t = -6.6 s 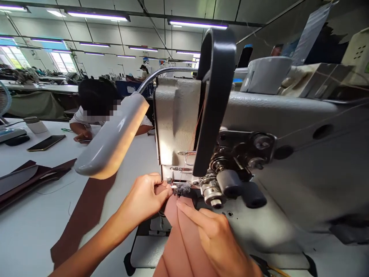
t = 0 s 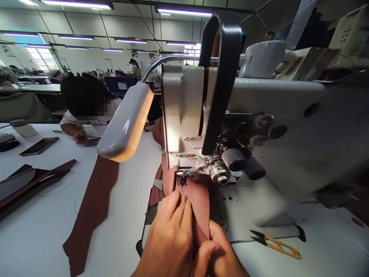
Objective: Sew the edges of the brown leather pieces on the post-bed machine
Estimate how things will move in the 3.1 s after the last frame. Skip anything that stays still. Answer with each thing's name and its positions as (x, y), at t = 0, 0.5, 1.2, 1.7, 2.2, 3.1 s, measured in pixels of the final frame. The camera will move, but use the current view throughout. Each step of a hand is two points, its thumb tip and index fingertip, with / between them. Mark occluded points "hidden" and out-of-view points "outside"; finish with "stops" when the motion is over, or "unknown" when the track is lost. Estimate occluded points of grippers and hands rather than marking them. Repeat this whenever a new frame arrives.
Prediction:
brown leather panel with seam: (191, 196) (186, 190) (187, 184) (182, 182) (180, 180) (178, 183)
left hand: (218, 237)/(196, 212) (195, 229)/(194, 201) (183, 209)/(193, 199) (180, 199)/(189, 194) (176, 190)/(182, 190) (180, 185)/(180, 192)
right hand: (199, 232)/(189, 223) (193, 230)/(176, 209) (193, 201)/(187, 195) (189, 193)/(185, 187) (183, 194)/(188, 180) (180, 195)/(184, 175)

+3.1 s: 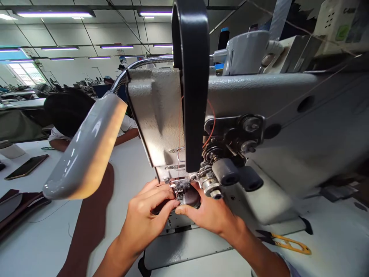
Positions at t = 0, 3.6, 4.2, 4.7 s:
brown leather panel with seam: (173, 196) (212, 193) stops
brown leather panel with seam: hidden outside outside (195, 259)
left hand: (176, 197)/(177, 205) (162, 260)/(168, 251) (184, 213)/(175, 222) (172, 200)/(164, 212)
right hand: (178, 207)/(182, 183) (178, 276)/(184, 274) (195, 230)/(186, 206) (203, 222)/(179, 201)

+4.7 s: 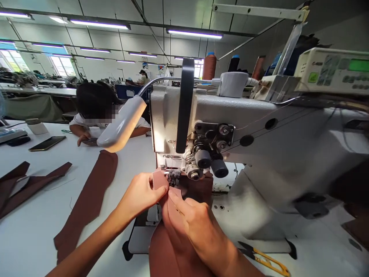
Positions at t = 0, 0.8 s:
brown leather panel with seam: (173, 239) (176, 227)
right hand: (187, 213)/(170, 191) (199, 212)/(172, 191)

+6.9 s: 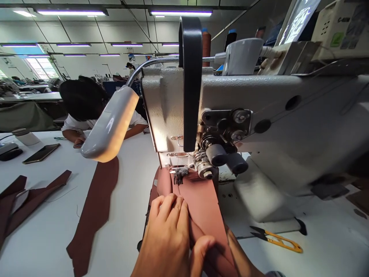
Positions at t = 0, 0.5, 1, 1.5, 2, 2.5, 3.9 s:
brown leather panel with seam: (199, 212) (195, 202) (191, 197) (187, 190) (183, 187) (176, 189) (174, 186)
left hand: (204, 231)/(192, 219) (201, 227)/(192, 221) (193, 225)/(191, 216) (187, 227)/(191, 205) (171, 211)/(185, 197) (171, 199)/(181, 192) (171, 188)/(177, 190)

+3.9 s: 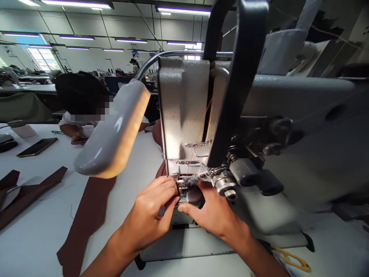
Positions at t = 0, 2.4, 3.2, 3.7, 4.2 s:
brown leather panel with seam: (176, 191) (209, 187) stops
brown leather panel with seam: hidden outside hidden hidden (222, 276)
left hand: (176, 197)/(183, 200) outside/(107, 273) (119, 257)/(143, 246) (194, 218)/(191, 218) (172, 187)/(175, 191)
right hand: (182, 204)/(188, 181) (121, 271)/(111, 273) unknown

